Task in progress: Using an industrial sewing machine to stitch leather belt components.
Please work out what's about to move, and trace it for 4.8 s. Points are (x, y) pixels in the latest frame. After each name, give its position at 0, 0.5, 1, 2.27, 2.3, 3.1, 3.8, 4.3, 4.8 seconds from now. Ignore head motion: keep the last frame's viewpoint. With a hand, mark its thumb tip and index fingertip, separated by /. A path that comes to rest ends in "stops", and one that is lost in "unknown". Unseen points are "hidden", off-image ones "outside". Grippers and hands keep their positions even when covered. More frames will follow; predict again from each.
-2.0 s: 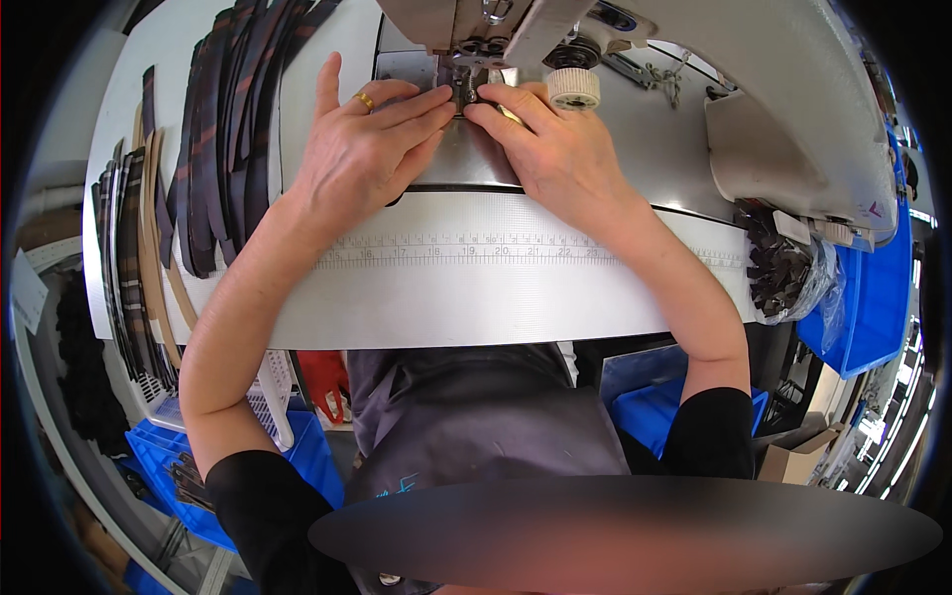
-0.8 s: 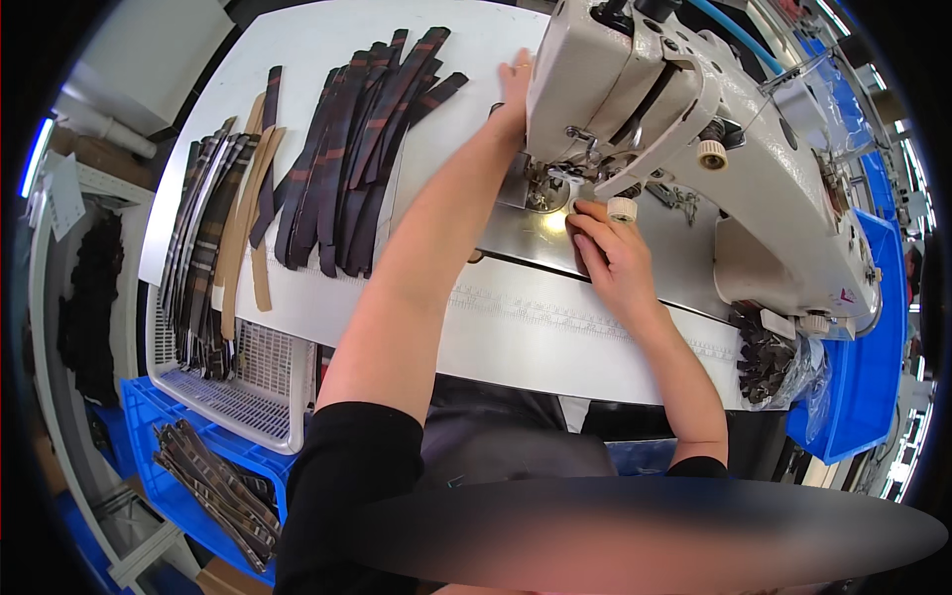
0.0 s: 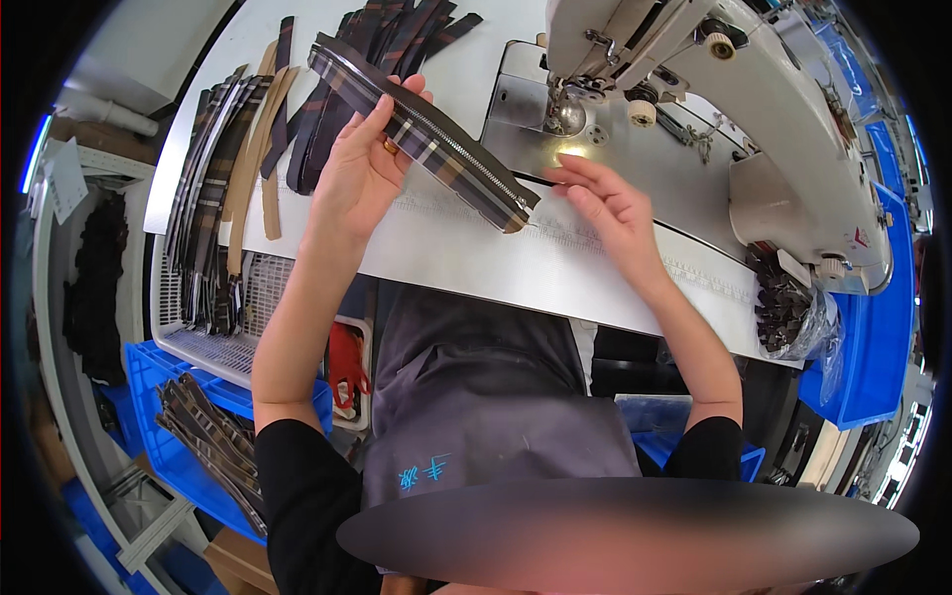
plaid strip with zipper: (427, 138) (513, 201) (537, 233) (548, 163) stops
left hand: (378, 98)/(393, 81) (396, 224)/(402, 211) (425, 282)/(443, 269) (702, 342)/(732, 364) (708, 344)/(737, 367) (692, 342)/(698, 351) (686, 342)/(683, 345) (686, 346)/(688, 349) (689, 337)/(698, 348)
right hand: (564, 194)/(554, 175) (640, 205)/(632, 198) (665, 222)/(658, 205) (696, 350)/(695, 348) (700, 348)/(699, 346) (702, 373)/(702, 386) (692, 360)/(692, 370) (692, 359)/(691, 358) (720, 346)/(717, 349)

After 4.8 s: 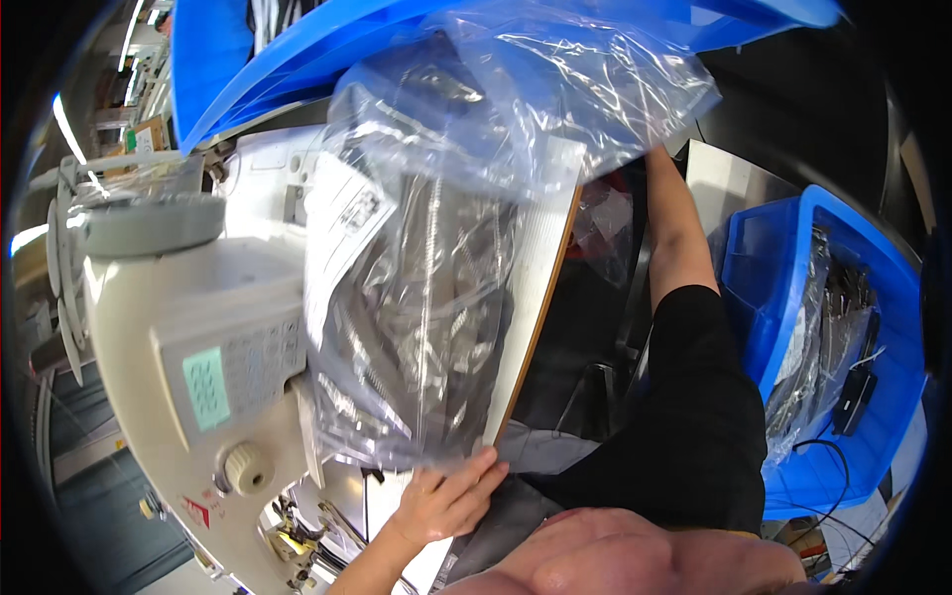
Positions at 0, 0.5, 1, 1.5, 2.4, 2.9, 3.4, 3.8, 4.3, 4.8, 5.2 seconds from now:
black-framed eyeglasses: hidden (614, 59) (641, 355) outside outside (373, 584) outside outside outside outside outside
left hand: (475, 487)/(495, 467) (484, 462)/(496, 456) (519, 520)/(522, 529) (464, 576)/(453, 545) (407, 569)/(395, 585) outside outside outside outside outside outside
right hand: (621, 110)/(626, 113) (620, 76)/(626, 78) (647, 383)/(649, 364) outside outside (410, 538)/(412, 545) (401, 578)/(393, 574) outside outside outside unknown

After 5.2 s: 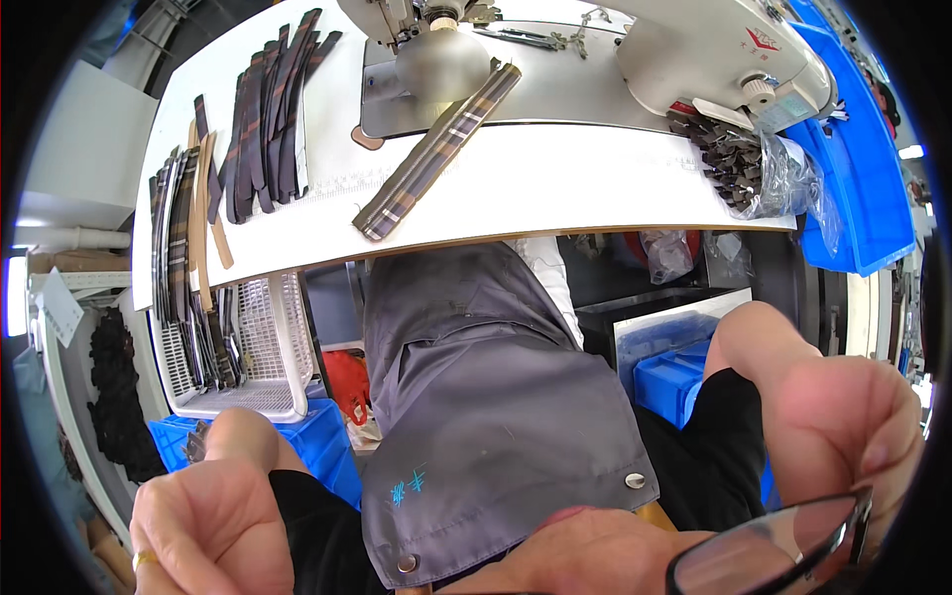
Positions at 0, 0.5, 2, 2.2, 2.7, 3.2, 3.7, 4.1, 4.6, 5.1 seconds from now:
plaid strip with zipper: (439, 149) (439, 149) (456, 169) (457, 170) (475, 198) (469, 189) (463, 188) (462, 175) (436, 167) (439, 171)
tan strip: hidden hidden hidden (182, 196) (384, 219) (404, 207) (417, 177) stops
right hand: (815, 569)/(833, 566) (663, 199)/(653, 161) (471, 168)/(471, 117) (493, 149)/(479, 111) (504, 194)/(474, 146) (497, 156)/(477, 137) (497, 145)/(468, 120) (494, 134)/(469, 107) (453, 122)/(429, 101) (455, 125)/(432, 103)

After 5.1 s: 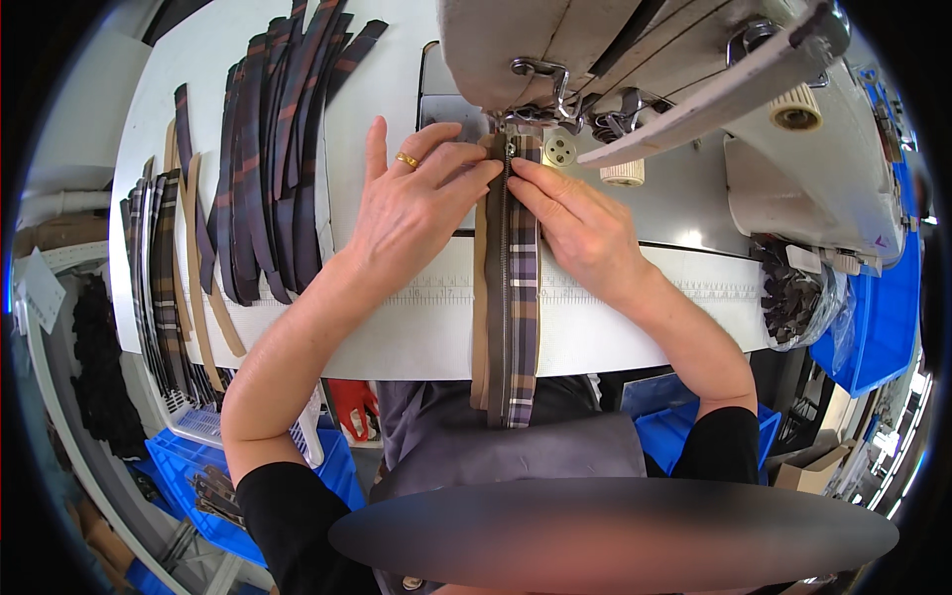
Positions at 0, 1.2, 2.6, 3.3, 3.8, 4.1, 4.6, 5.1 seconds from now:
tan strip: (482, 275) (485, 277) (480, 292) (482, 309) (478, 353) hidden hidden hidden
dark strip with red stripes: (192, 190) (209, 165) (463, 277) (467, 279) (470, 285) (474, 284) (477, 280) (480, 275)
left hand: (468, 191)/(490, 163) (194, 82)/(188, 78) (454, 188)/(490, 160) (454, 183)/(493, 154) (455, 196)/(501, 157) (456, 199)/(500, 158) (459, 192)/(503, 151) (461, 189)/(503, 148)
right hand: (538, 211)/(518, 180) (521, 215)/(518, 177) (512, 228)/(505, 181) (513, 231)/(507, 185) (514, 216)/(522, 166) (522, 218)/(522, 154) (522, 209)/(524, 146) (537, 127)/(542, 104)

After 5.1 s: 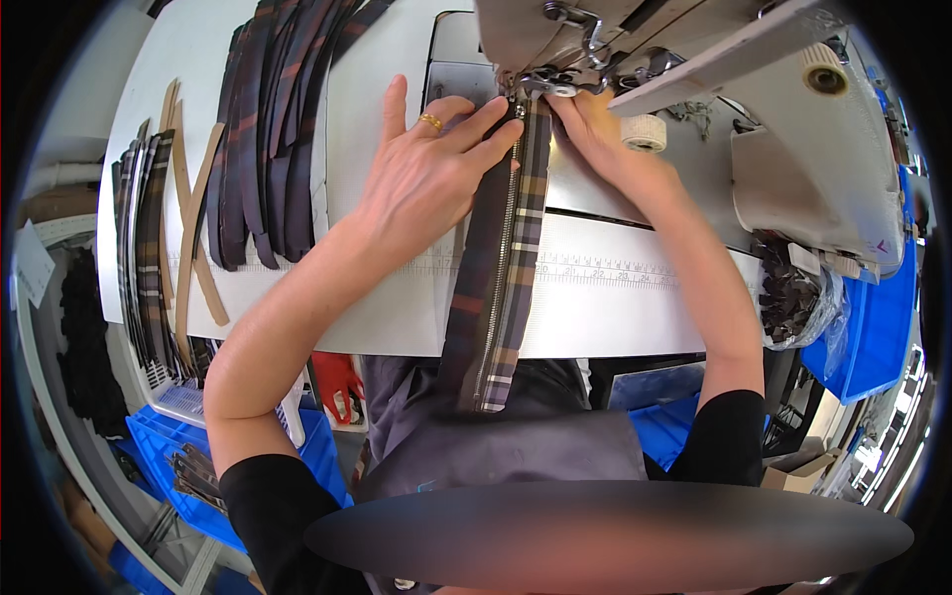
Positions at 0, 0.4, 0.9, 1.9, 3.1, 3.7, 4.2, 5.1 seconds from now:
dark strip with red stripes: (480, 250) (482, 251) (482, 250) (480, 243) (455, 240) (457, 238) (461, 242) (497, 240)
left hand: (466, 161)/(513, 121) (468, 161)/(511, 122) (464, 167)/(511, 130) (456, 156)/(513, 123) (446, 337)/(476, 322) (451, 334)/(476, 318) (441, 342)/(469, 315) (461, 335)/(486, 321)
right hand: (547, 105)/(554, 84) (538, 68)/(531, 51) (529, 182)/(535, 126) (555, 144)/(533, 103) (503, 388)/(500, 368) (524, 379)/(516, 371) (518, 381)/(512, 368) (508, 384)/(510, 372)

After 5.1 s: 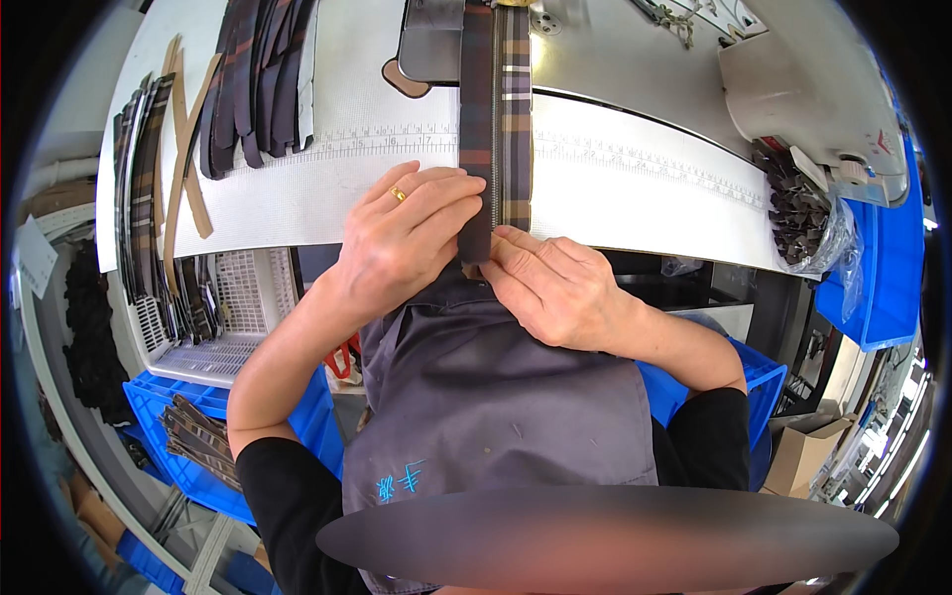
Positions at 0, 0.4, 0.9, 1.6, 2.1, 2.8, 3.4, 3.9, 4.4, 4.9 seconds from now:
plaid strip with zipper: (509, 122) (510, 124) (510, 128) (512, 121) (510, 118) (512, 116) (512, 102) (511, 54) (512, 28) (512, 27)
dark strip with red stripes: (476, 119) (476, 126) (477, 131) (479, 121) (477, 117) (478, 116) (478, 102) (476, 56) (480, 50) (483, 44)
left hand: (445, 224)/(469, 199) (461, 218)/(475, 198) (469, 224)/(477, 197) (463, 211)/(478, 190) (468, 58)/(471, 31) (463, 58)/(476, 33) (466, 76)/(473, 42) (464, 72)/(469, 44) (466, 72)/(472, 32) (468, 67)/(473, 31)
right hand: (498, 277)/(499, 260) (505, 281)/(499, 258) (528, 252)/(500, 231) (534, 260)/(497, 228) (529, 266)/(497, 236) (526, 267)/(496, 234) (523, 247)/(496, 215) (529, 215)/(496, 180) (530, 155)/(498, 122) (526, 97)/(497, 71)

